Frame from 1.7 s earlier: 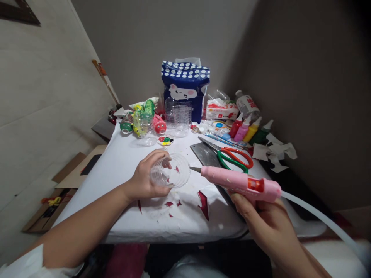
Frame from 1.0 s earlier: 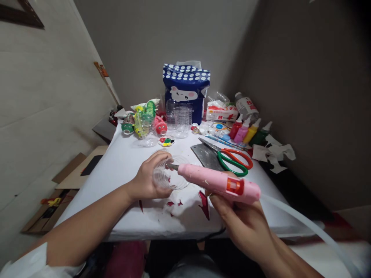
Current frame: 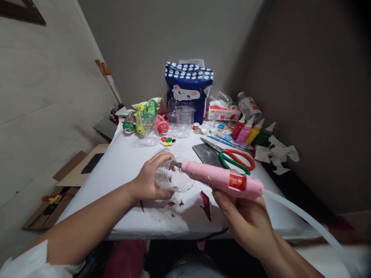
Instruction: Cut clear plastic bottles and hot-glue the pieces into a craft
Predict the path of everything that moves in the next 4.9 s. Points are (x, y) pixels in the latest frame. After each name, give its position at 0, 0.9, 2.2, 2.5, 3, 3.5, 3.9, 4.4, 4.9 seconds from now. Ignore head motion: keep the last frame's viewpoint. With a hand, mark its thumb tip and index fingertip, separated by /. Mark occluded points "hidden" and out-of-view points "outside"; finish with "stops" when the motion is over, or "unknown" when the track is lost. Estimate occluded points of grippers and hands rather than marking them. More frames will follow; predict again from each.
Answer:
pink hot glue gun: (226, 181) (233, 175) (239, 176) (243, 180) (242, 178) (244, 182) (244, 181) (240, 177) (235, 173)
right hand: (214, 190)/(207, 189) (220, 185)/(210, 190) (227, 186)/(217, 181) (231, 188)/(224, 191) (232, 190)/(228, 199) (234, 194)/(223, 191) (234, 192)/(229, 198) (230, 188)/(218, 182) (224, 185)/(210, 168)

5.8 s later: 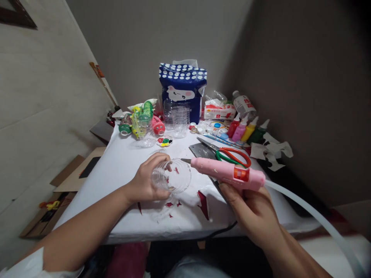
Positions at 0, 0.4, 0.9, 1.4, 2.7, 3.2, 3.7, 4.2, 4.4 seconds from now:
pink hot glue gun: (230, 172) (231, 172) (229, 172) (232, 173) (213, 170) (196, 171) (192, 168) stops
clear plastic bottle body with side cut-out: (168, 176) (168, 176) (168, 176) (167, 176) hidden (134, 153) (135, 147) (151, 153) (161, 158)
clear plastic bottle top piece: (147, 141) (147, 141) (147, 141) (147, 141) (147, 141) (160, 141) (178, 141) (204, 141) (206, 145)
right hand: (220, 184)/(207, 174) (220, 184)/(206, 167) (220, 183)/(207, 167) (221, 185)/(209, 174) (213, 166)/(215, 183) (194, 166)/(205, 170) (168, 161)/(150, 153) (195, 154)/(197, 130) (196, 162)/(202, 136)

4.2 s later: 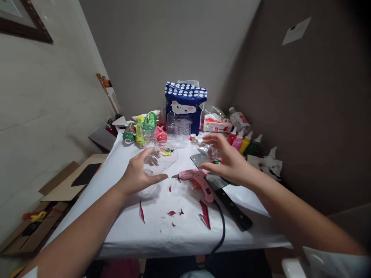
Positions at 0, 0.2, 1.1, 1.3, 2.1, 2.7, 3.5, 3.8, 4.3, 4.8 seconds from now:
clear plastic bottle body with side cut-out: (158, 161) (167, 166) (169, 176) (169, 177) (168, 180) stops
clear plastic bottle top piece: (210, 151) (214, 155) (200, 163) (199, 167) (197, 167) (194, 169) (195, 170) (196, 165) (197, 166) (196, 171)
left hand: (167, 174)/(158, 153) (172, 179)/(165, 157) (176, 196)/(172, 163) (176, 198)/(172, 165) (175, 194)/(173, 167) (174, 192)/(173, 168) (173, 192)/(173, 170) (175, 190)/(173, 170) (174, 193)/(176, 177) (171, 194)/(173, 182)
right hand: (200, 162)/(202, 141) (202, 170)/(207, 147) (199, 179)/(197, 157) (195, 184)/(195, 159) (193, 187)/(197, 158) (190, 188)/(194, 163) (191, 189)/(195, 163) (193, 183)/(195, 157) (197, 185)/(196, 154) (193, 188)/(194, 164)

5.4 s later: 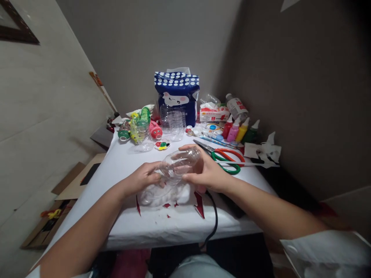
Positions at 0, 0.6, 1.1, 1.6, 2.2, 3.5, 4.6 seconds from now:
pink hot glue gun: (196, 184) (196, 184) (196, 184) (196, 184) (196, 184) (188, 159) (240, 91)
clear plastic bottle body with side cut-out: (160, 181) (163, 178) (172, 185) (176, 179) (171, 172) (129, 131) (147, 161)
clear plastic bottle top piece: (183, 163) (189, 153) (198, 149) (203, 141) (199, 141) (134, 84) (183, 121)
left hand: (164, 174)/(174, 170) (186, 166)/(171, 136) (194, 149)/(194, 158) (201, 140)/(206, 153) (198, 143)/(199, 164) (132, 93)/(142, 103) (173, 138)/(179, 145)
right hand: (182, 178)/(182, 152) (187, 158)/(191, 149) (206, 136)/(198, 140) (213, 128)/(208, 137) (207, 134)/(201, 140) (194, 173)/(193, 163) (203, 115)/(208, 101)

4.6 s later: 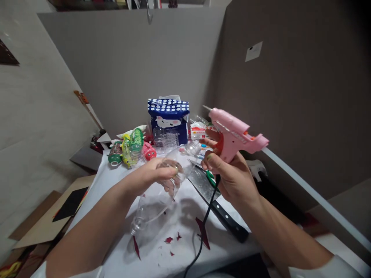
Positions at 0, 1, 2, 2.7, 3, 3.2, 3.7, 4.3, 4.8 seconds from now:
pink hot glue gun: (233, 134) (221, 145) (226, 154) (228, 152) (228, 150) (225, 149) (225, 151) (223, 146) (220, 218)
clear plastic bottle body with side cut-out: (155, 201) (161, 203) (154, 200) (154, 201) (154, 203) (154, 204) (154, 204) (153, 203) (141, 194)
clear plastic bottle top piece: (185, 155) (191, 168) (191, 169) (189, 170) (189, 170) (189, 170) (189, 170) (190, 167) (175, 147)
left hand: (179, 173)/(182, 175) (185, 165)/(193, 171) (185, 178)/(187, 179) (188, 183)/(186, 174) (187, 184)/(186, 175) (186, 187)/(187, 182) (184, 193)/(178, 196) (184, 169)/(185, 184) (163, 155)/(173, 166)
right hand: (205, 154)/(207, 138) (202, 161)/(198, 155) (203, 169)/(202, 161) (203, 163)/(204, 163) (203, 163)/(203, 162) (203, 163)/(204, 164) (203, 164)/(203, 165) (204, 156)/(203, 156) (211, 258)/(205, 209)

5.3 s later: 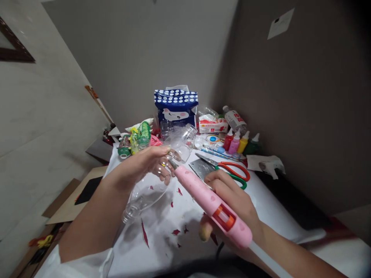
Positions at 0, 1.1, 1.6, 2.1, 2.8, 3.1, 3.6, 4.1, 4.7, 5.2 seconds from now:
pink hot glue gun: (212, 205) (214, 204) (217, 209) (215, 207) (214, 215) (225, 173) (200, 196) stops
clear plastic bottle body with side cut-out: (146, 191) (143, 187) (139, 186) (135, 185) (134, 186) (126, 182) (139, 191) (145, 201) (148, 200) (147, 206)
clear plastic bottle top piece: (181, 141) (176, 137) (173, 135) (169, 134) (168, 133) (157, 128) (176, 142) (193, 160) (194, 161) (192, 162)
left hand: (172, 150)/(176, 164) (160, 147)/(171, 158) (155, 146)/(170, 159) (151, 141)/(170, 158) (150, 145)/(169, 156) (139, 138)/(159, 147) (158, 150)/(177, 161) (175, 163)/(192, 158) (175, 155)/(176, 146) (180, 199)/(188, 149)
right hand: (188, 232)/(209, 210) (190, 216)/(214, 211) (190, 220)/(214, 215) (191, 220)/(211, 210) (184, 223)/(209, 215) (221, 179)/(209, 192) (203, 177)/(211, 187) (189, 182)/(193, 140) (188, 184)/(196, 144) (187, 185)/(192, 144)

